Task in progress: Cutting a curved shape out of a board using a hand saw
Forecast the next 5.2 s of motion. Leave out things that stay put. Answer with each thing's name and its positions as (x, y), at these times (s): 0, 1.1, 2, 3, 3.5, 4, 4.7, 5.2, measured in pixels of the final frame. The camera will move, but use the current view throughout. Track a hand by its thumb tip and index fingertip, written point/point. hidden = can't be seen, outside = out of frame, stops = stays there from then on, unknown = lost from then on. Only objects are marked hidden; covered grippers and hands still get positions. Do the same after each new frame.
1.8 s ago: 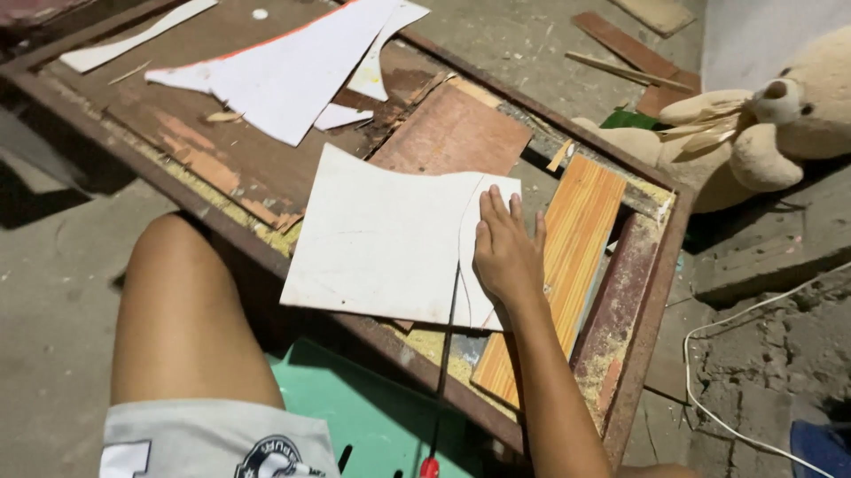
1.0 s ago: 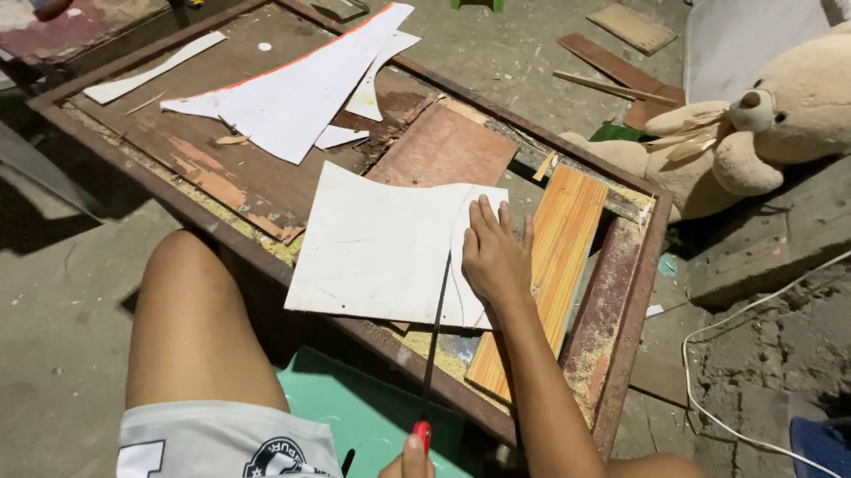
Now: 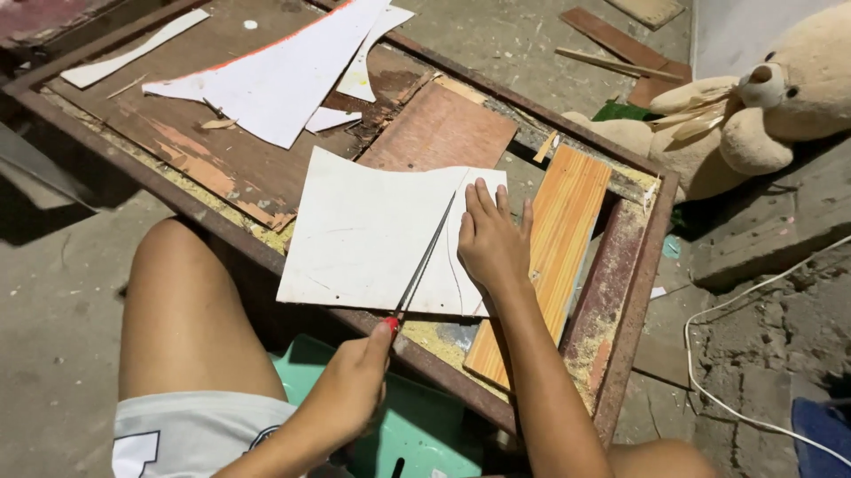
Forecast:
hand saw with red and black handle: (398, 316) (419, 355) (399, 273) (421, 308) (427, 319) (430, 325) (437, 334) (436, 339)
left hand: (386, 322)/(377, 388) (411, 357)/(414, 384) (363, 350)/(387, 282) (399, 389)/(410, 319) (405, 411)/(415, 332) (418, 434)/(424, 350) (432, 436)/(431, 354) (431, 429)/(432, 350)

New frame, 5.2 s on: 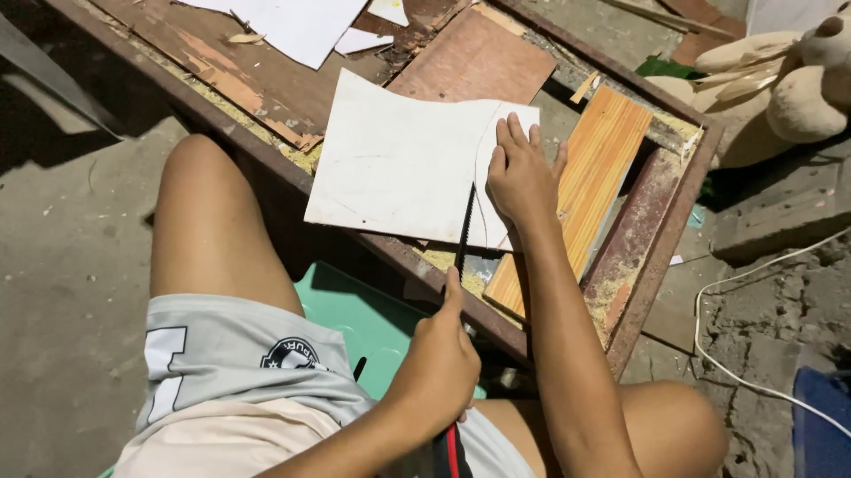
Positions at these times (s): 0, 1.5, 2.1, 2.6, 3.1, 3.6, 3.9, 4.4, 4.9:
hand saw with red and black handle: (460, 260) (482, 261) (478, 281) (477, 257) (469, 288) (472, 287) (475, 311) (476, 322) (475, 325)
left hand: (451, 342)/(455, 272) (497, 366)/(480, 272) (484, 391)/(473, 293) (485, 367)/(473, 272) (464, 387)/(463, 300) (458, 394)/(460, 300) (456, 416)/(462, 322) (462, 431)/(466, 335) (463, 419)/(463, 337)

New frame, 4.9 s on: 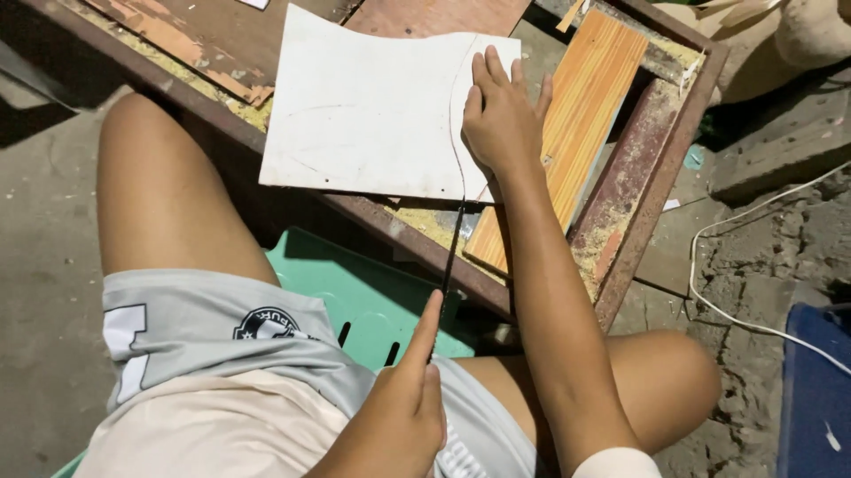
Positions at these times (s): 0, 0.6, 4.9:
hand saw with red and black handle: (447, 276) (319, 187) hidden
leaf-shaped white cutout: (481, 116) (510, 128) (291, 75)
left hand: (435, 373)/(436, 290) (337, 246)/(351, 217) (312, 111)/(279, 43)
right hand: (474, 87)/(477, 55) (512, 83)/(556, 36) unknown

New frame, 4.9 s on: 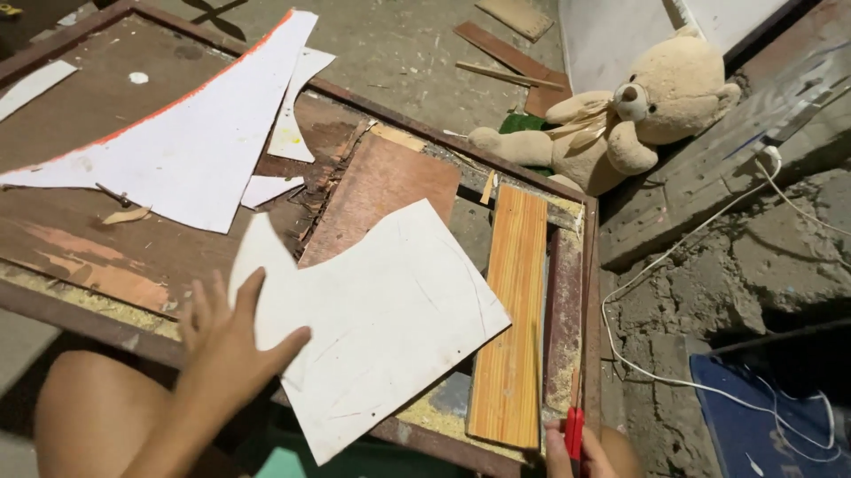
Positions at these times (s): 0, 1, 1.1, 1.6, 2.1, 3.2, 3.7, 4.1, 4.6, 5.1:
hand saw with red and black handle: hidden (599, 417) (603, 419) (535, 368) (537, 385) (568, 402) (562, 401) (552, 401) (529, 392) (530, 391)
white board with wavy edge and pencil marks: (379, 319) (383, 326) (383, 326) (382, 339) (381, 339) (373, 325) stops
leaf-shaped white cutout: (269, 289) (163, 282) stops
left hand: (304, 330)/(261, 270) (354, 287)/(330, 231) (381, 282)/(348, 237) (410, 306)/(406, 268) (413, 299)/(411, 260) (418, 288)/(412, 254) (419, 287)/(412, 255) (420, 286)/(412, 254) (407, 270)/(408, 249) (403, 266)/(405, 250)

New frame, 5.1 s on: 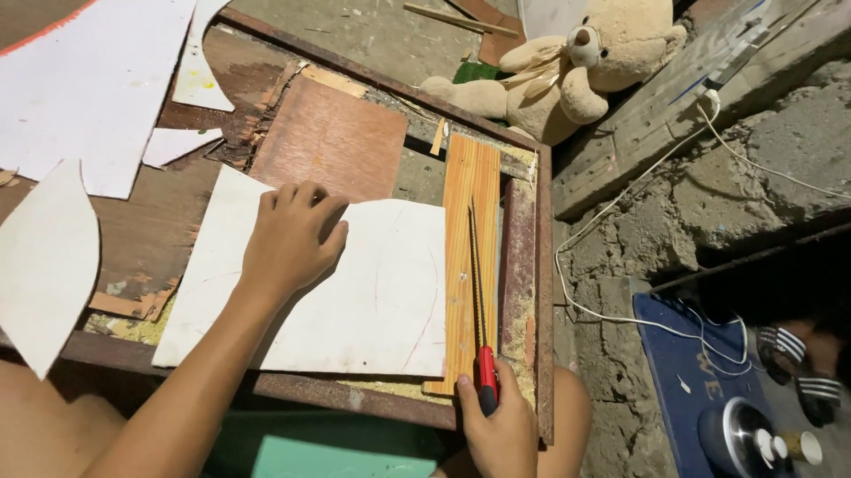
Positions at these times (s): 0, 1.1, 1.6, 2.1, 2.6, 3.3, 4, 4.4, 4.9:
hand saw with red and black handle: (484, 340) (483, 341) (482, 341) (482, 341) (482, 340) (482, 340) (487, 331) (468, 308) (450, 314)
left hand: (343, 223)/(344, 205) (342, 222)/(344, 205) (341, 222)/(343, 205) (340, 221)/(343, 204) (340, 221)/(344, 204) (341, 222)/(343, 204) (342, 222)/(343, 206) (349, 230)/(350, 215) (405, 237)/(389, 196)
right hand: (463, 375)/(481, 366) (463, 376)/(476, 372) (461, 375)/(476, 371) (460, 376)/(478, 369) (459, 375)/(476, 370) (460, 376)/(476, 369) (477, 372)/(478, 355) (468, 349)/(471, 314) (452, 354)/(463, 318)

